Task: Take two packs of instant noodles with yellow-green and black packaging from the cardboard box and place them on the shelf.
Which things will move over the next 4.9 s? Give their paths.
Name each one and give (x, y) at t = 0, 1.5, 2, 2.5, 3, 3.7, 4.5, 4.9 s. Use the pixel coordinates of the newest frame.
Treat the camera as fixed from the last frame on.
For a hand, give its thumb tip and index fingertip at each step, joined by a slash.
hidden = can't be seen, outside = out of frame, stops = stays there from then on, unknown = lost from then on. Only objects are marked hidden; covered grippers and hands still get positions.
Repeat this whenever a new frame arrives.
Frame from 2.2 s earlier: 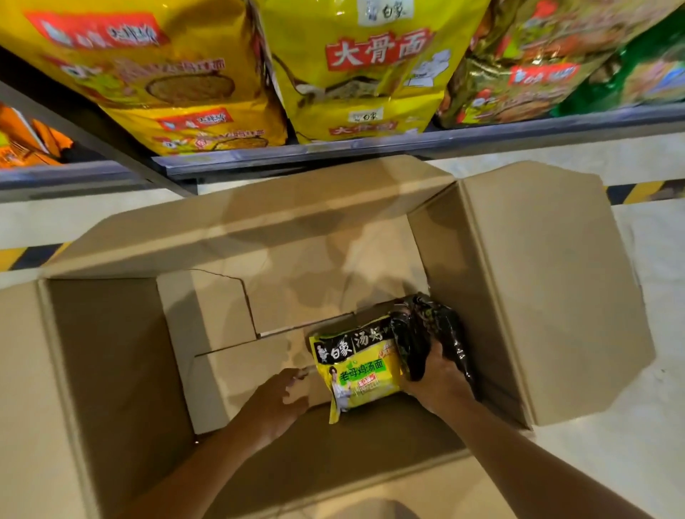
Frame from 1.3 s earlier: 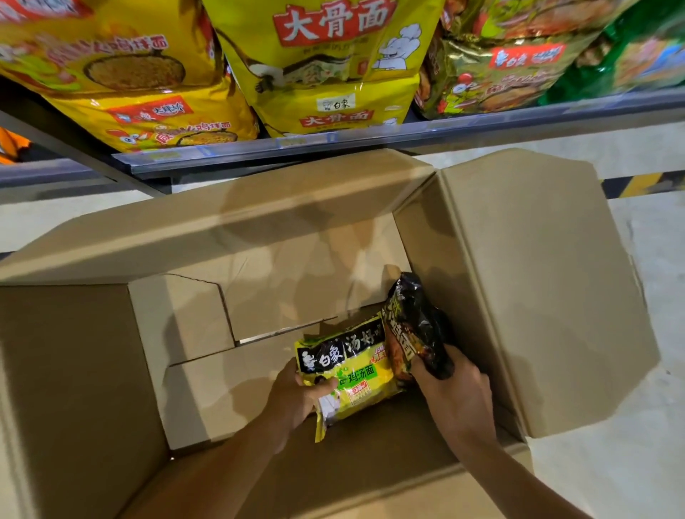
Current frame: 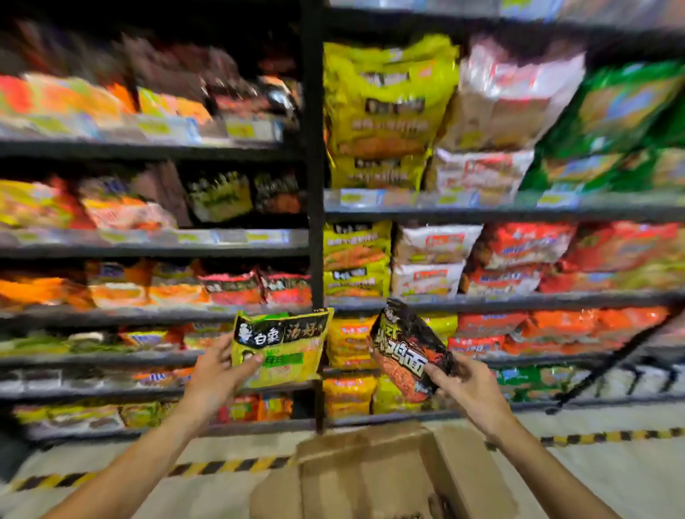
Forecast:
yellow-green noodle pack: (280, 347) (165, 221) (205, 201) (218, 203) (223, 208) (218, 204) stops
black noodle pack: (409, 350) (240, 229) (254, 217) (261, 210) (256, 196) (276, 201) stops
left hand: (262, 358)/(243, 336) (109, 201)/(110, 187) (166, 192)/(154, 179) (186, 205)/(180, 212) (183, 211)/(194, 186) (208, 228)/(212, 211) (186, 325)/(211, 307) (251, 431)/(282, 386)
right hand: (430, 373)/(430, 367) (247, 236)/(274, 224) (257, 219)/(286, 214) (267, 209)/(293, 207) (269, 182)/(283, 183) (281, 211)/(288, 212) (257, 358)/(287, 327) outside/(401, 487)

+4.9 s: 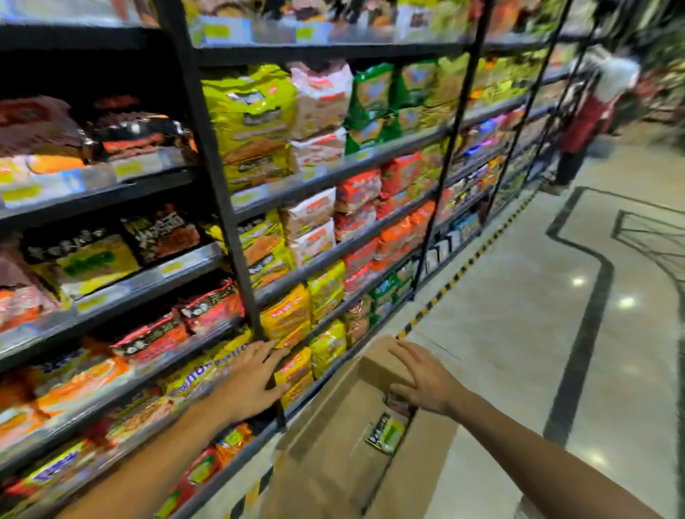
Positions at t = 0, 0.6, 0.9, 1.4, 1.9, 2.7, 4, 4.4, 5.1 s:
yellow-green noodle pack: (385, 432) (385, 432) (385, 432) (385, 432) (385, 432) (385, 432) (342, 370) (298, 315) (224, 311)
black noodle pack: (398, 406) (398, 406) (398, 406) (398, 406) (399, 403) (394, 408) (371, 337) (357, 286) (323, 272)
left hand: (293, 382)/(285, 351) (378, 364)/(364, 347) (365, 345)/(356, 337) (360, 371)/(350, 368) (371, 421)/(365, 420) (382, 442)/(376, 441) (337, 374)/(328, 374) (287, 325)/(275, 319) (199, 319)/(152, 310)
right hand: (388, 384)/(391, 344) (451, 356)/(445, 331) (439, 349)/(436, 331) (418, 368)/(412, 360) (406, 406)/(409, 394) (394, 402)/(399, 401) (378, 332)/(378, 325) (369, 279)/(367, 272) (333, 256)/(331, 247)

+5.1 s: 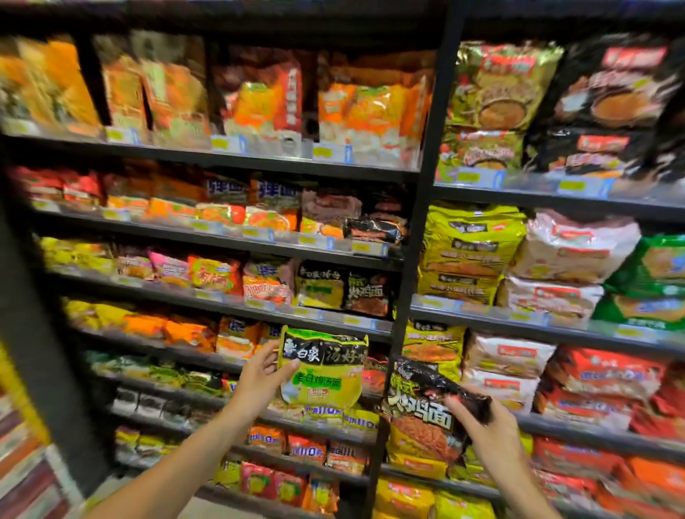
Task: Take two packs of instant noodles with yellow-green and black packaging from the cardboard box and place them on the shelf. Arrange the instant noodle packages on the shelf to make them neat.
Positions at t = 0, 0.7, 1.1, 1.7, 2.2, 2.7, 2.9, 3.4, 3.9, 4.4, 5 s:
yellow-green noodle pack: (322, 369) (298, 297) (315, 281) (319, 294) (314, 286) (315, 289) (315, 288) (317, 290) (318, 297) stops
black noodle pack: (432, 412) (352, 358) (356, 342) (360, 306) (365, 296) (360, 300) (364, 302) stops
left hand: (300, 359)/(289, 335) (277, 289)/(276, 276) (299, 273)/(296, 270) (299, 291)/(299, 274) (314, 313)/(324, 297) (312, 320)/(320, 302) (327, 319)/(332, 297) (323, 318)/(328, 299) (324, 260)/(329, 239) (361, 216)/(354, 213) (334, 234)/(336, 232)
right hand: (448, 405)/(455, 394) (355, 348)/(364, 341) (357, 331)/(364, 325) (364, 292)/(371, 286) (381, 284)/(378, 289) (354, 306)/(365, 283) (336, 318)/(342, 301) (337, 306)/(351, 297) (365, 271)/(369, 253) (362, 237)/(369, 211) (352, 244)/(363, 233)

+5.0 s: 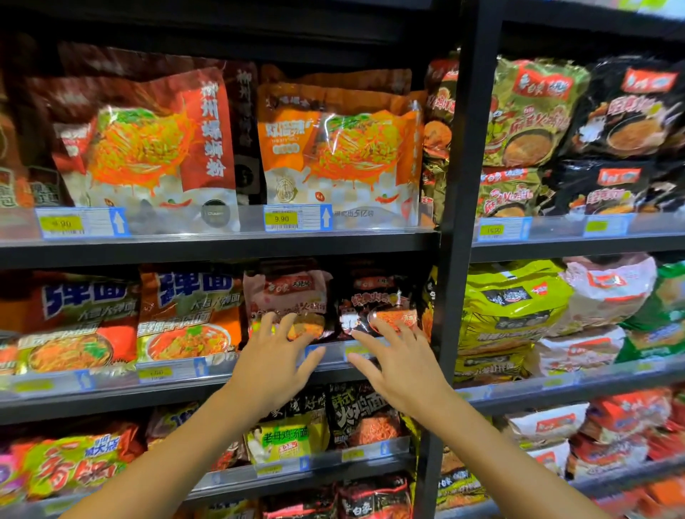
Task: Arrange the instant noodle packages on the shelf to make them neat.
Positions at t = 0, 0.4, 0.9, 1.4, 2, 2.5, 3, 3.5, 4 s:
left hand: (323, 347)/(312, 334) (323, 329)/(309, 312) (331, 332)/(315, 307) (116, 381)/(118, 348) (82, 353)/(99, 309) (3, 377)/(28, 336) outside outside outside
right hand: (353, 355)/(356, 327) (351, 327)/(361, 307) (350, 326)/(358, 303) (218, 367)/(223, 325) (142, 345)/(176, 306) (111, 360)/(135, 314) outside outside outside

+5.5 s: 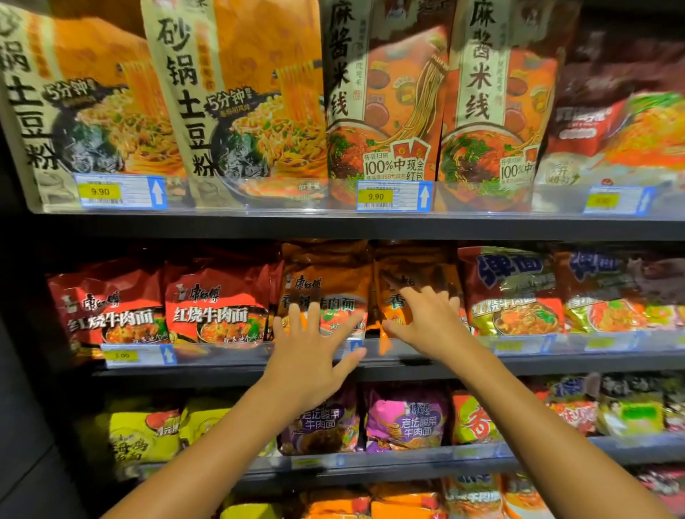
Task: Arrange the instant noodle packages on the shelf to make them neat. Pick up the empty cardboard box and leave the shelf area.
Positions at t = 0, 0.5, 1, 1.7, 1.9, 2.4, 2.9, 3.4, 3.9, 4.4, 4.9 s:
left hand: (360, 347)/(359, 307) (275, 344)/(259, 303) (326, 368)/(319, 329) outside outside outside outside outside outside outside outside
right hand: (383, 318)/(399, 289) (401, 338)/(409, 304) (471, 364)/(475, 319) outside outside outside outside outside outside outside outside

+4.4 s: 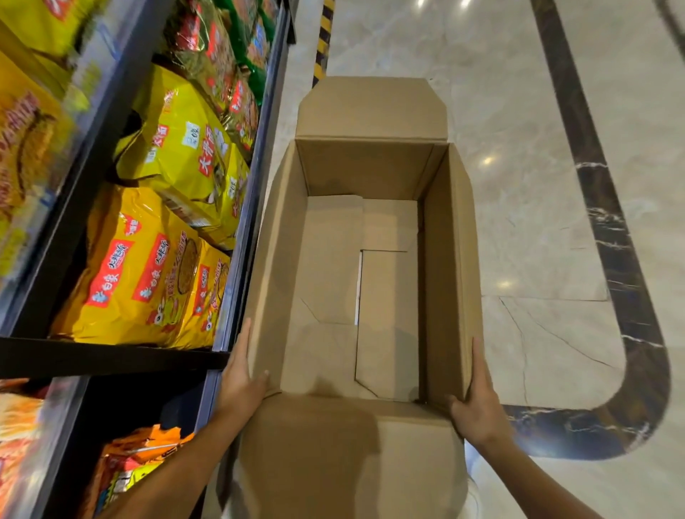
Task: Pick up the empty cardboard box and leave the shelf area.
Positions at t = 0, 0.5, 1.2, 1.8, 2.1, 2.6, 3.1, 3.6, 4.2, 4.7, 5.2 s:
open cardboard box: (361, 294) (367, 292) hidden hidden hidden hidden hidden hidden outside outside outside
right hand: (449, 400)/(478, 336) (477, 404)/(490, 333) unknown

